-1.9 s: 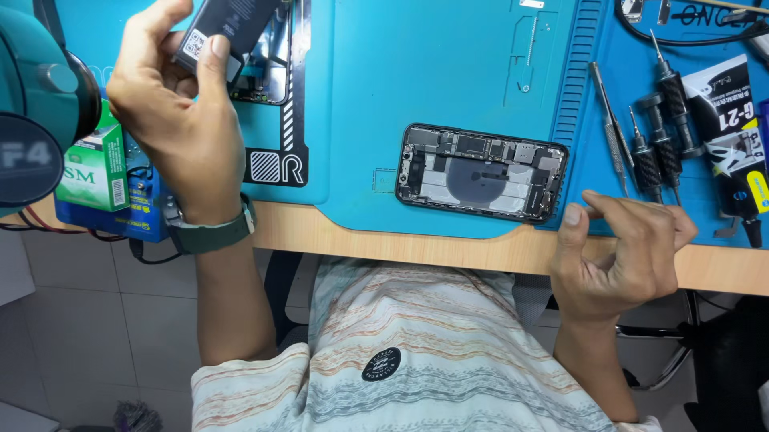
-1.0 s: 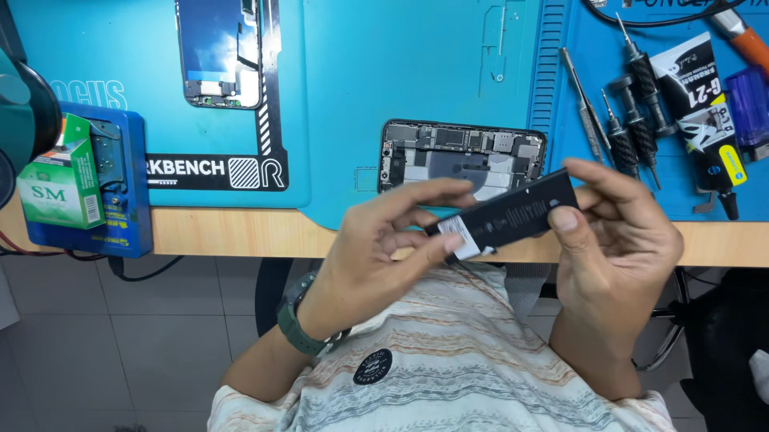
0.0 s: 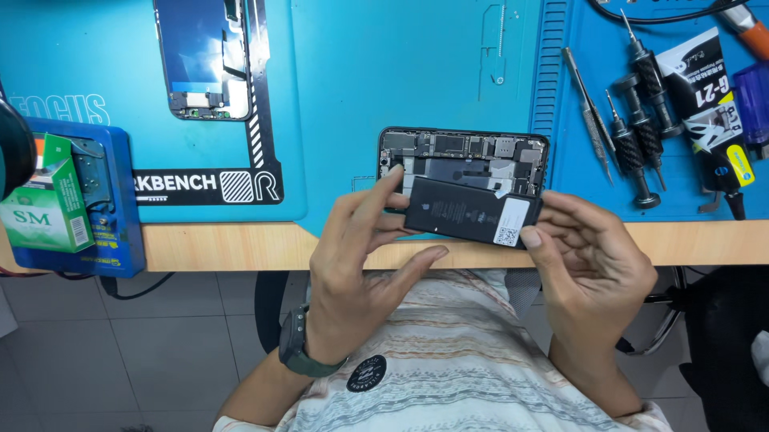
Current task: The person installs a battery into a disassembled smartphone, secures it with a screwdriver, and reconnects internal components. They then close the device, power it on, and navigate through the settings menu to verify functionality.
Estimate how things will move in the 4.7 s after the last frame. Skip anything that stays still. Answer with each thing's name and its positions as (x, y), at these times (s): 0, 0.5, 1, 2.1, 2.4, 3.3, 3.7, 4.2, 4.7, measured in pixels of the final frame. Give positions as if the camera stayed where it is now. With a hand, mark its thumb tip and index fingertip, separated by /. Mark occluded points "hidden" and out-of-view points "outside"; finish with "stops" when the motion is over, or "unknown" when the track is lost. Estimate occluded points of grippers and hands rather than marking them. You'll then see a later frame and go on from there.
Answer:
black phone battery with white label: (469, 212) (457, 195) (456, 184) (455, 182) stops
left hand: (443, 256)/(396, 182) (432, 230)/(416, 181) (438, 210)/(426, 180) (438, 211)/(424, 181) (447, 222)/(425, 188) (443, 209)/(442, 181) (448, 209)/(449, 184) (450, 205)/(451, 181) (464, 229)/(465, 190)
right hand: (526, 230)/(555, 200) (483, 231)/(522, 176) (490, 208)/(521, 169) (489, 205)/(520, 170) (494, 207)/(509, 188) (459, 217)/(479, 196) (471, 214)/(496, 188) (474, 224)/(491, 197) (473, 220)/(488, 200)

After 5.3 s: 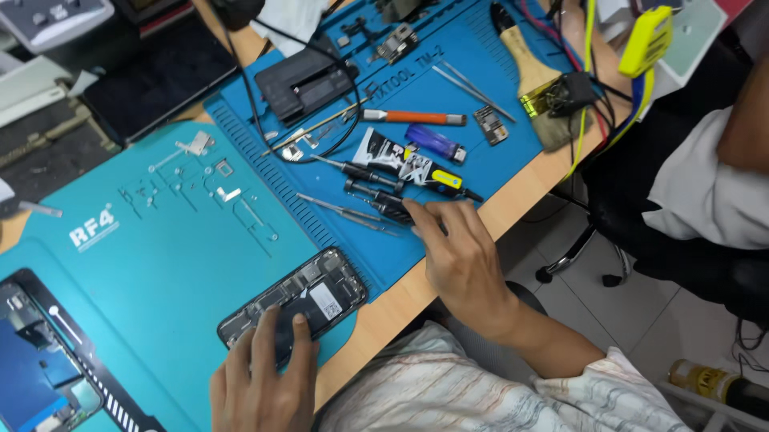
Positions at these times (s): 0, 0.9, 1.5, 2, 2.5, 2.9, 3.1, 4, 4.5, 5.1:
black precision screwdriver: (390, 206) (400, 254) (340, 290) (319, 336) (295, 352) (320, 361) (326, 348) (363, 287) (348, 274) (348, 274)
left hand: (313, 343)/(303, 326) (316, 336)/(283, 321) (311, 348)/(301, 338) (302, 374)/(304, 358) (293, 374)/(290, 382) (300, 368)/(277, 368) (308, 363)/(277, 361) (339, 349)/(314, 332) (330, 346)/(310, 331) (325, 346)/(308, 329)
right hand: (427, 223)/(409, 208) (361, 280)/(378, 255) (309, 303)/(311, 289) (288, 345)/(288, 332) (264, 362)/(264, 354) (288, 369)/(282, 360) (294, 365)/(293, 349) (335, 300)/(338, 285) (316, 288)/(320, 272) (314, 286)/(321, 270)

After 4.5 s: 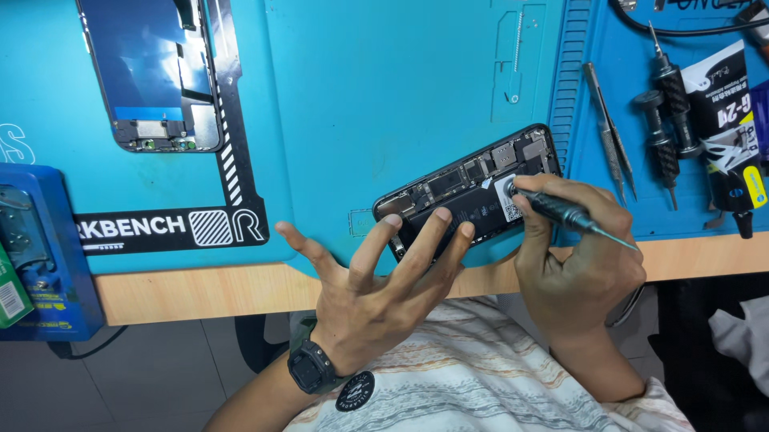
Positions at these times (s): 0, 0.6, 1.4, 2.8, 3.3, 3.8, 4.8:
black phone battery with white label: (466, 215) (466, 215) (466, 215) (466, 215) (466, 215) (466, 215) (474, 200)
black precision screwdriver: (565, 212) (564, 212) (511, 232) (467, 279) (466, 288) (685, 237) (637, 151)
left hand: (463, 257)/(476, 238) (457, 254)/(473, 234) (446, 255)/(457, 253) (446, 268)/(421, 250) (441, 266)/(431, 248) (447, 252)/(452, 249) (454, 235)/(487, 161)
right hand: (521, 201)/(549, 189) (522, 198)/(550, 188) (472, 222)/(497, 208) (437, 265)/(445, 257) (442, 280)/(449, 268) (629, 234)/(686, 221) (654, 193)/(687, 170)

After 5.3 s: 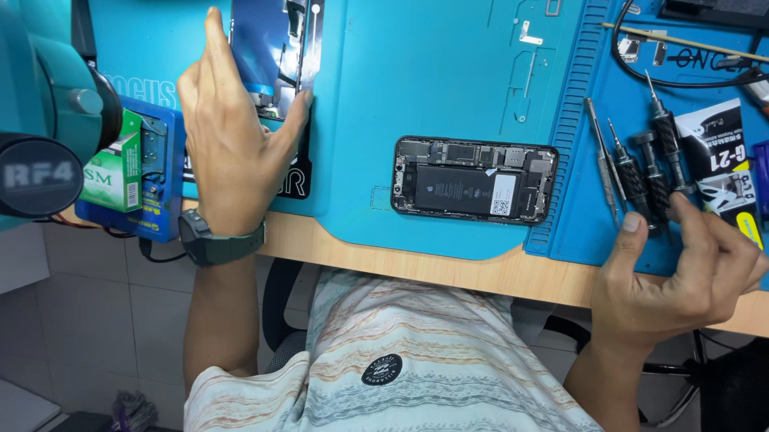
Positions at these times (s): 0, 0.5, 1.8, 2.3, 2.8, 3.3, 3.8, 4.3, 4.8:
smartphone display panel: (272, 48) (276, 44) (501, 127) (505, 132) (507, 137) (508, 140) (508, 144) (513, 145) (514, 150)
left hand: (305, 92)/(212, 20) (295, 108)/(230, 51) (442, 155)/(448, 109) (445, 151)/(464, 110) (442, 163)/(461, 111) (442, 158)/(458, 112) (439, 150)/(458, 121) (440, 150)/(454, 133) (422, 152)/(453, 138)
right hand: (642, 214)/(676, 203) (635, 220)/(684, 202) (552, 144)/(591, 126) (549, 136)/(587, 128) (547, 140)/(587, 136) (551, 138)/(589, 138) (556, 137)/(588, 141) (561, 140)/(585, 144) (559, 150)/(581, 140)

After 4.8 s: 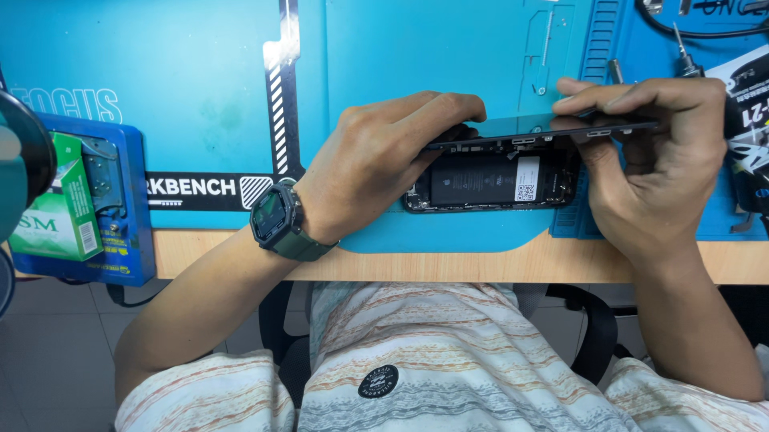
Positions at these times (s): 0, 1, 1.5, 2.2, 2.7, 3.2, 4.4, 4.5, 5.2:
smartphone display panel: (543, 130) (531, 131) stops
left hand: (434, 142)/(475, 124) (451, 130)/(471, 124) (449, 134)/(467, 131) (448, 134)/(469, 131) (451, 131)/(468, 131) (448, 132)/(467, 132) (451, 136)/(463, 134) stops
right hand: (592, 123)/(628, 112) (479, 198)/(490, 166) (457, 203)/(485, 171) (448, 203)/(489, 174) (469, 213)/(492, 171) (465, 203)/(487, 169) (453, 209)/(489, 171) (450, 213)/(491, 170) (451, 222)/(500, 174)

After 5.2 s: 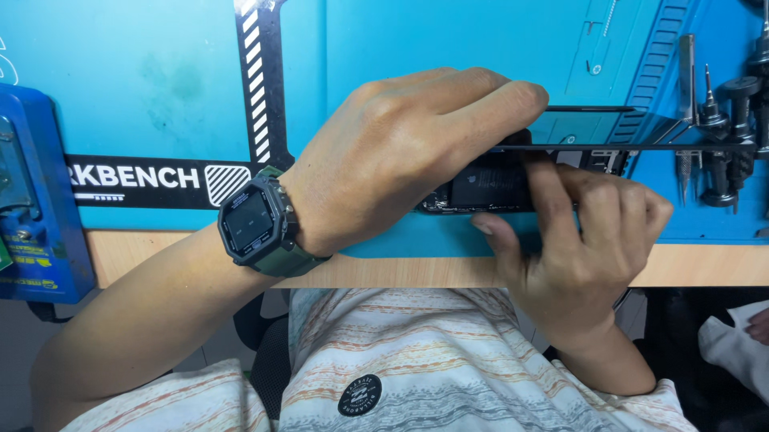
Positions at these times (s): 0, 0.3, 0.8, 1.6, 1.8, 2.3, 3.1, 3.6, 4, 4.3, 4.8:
smartphone display panel: (608, 133) (604, 132) (604, 133) (602, 130) (601, 128) (605, 132) (601, 131) (613, 133) (615, 131) (612, 112) (618, 103)
left hand: (498, 124)/(517, 129) (494, 125)/(505, 136) (500, 128)/(511, 136) (503, 125)/(515, 136) (507, 124)/(507, 141) (508, 130)/(513, 145) (501, 130)/(510, 137) (504, 127)/(527, 125) (497, 130)/(522, 127) (510, 115)/(521, 112) (519, 111)/(525, 106)
right hand: (477, 230)/(536, 171) (481, 230)/(525, 171) (464, 222)/(525, 168) (476, 226)/(519, 167) (481, 221)/(527, 165) (456, 221)/(516, 174) (452, 215)/(517, 175) (518, 226)/(563, 174) (509, 214)/(550, 151) (517, 205)/(552, 147) (515, 211)/(553, 133)

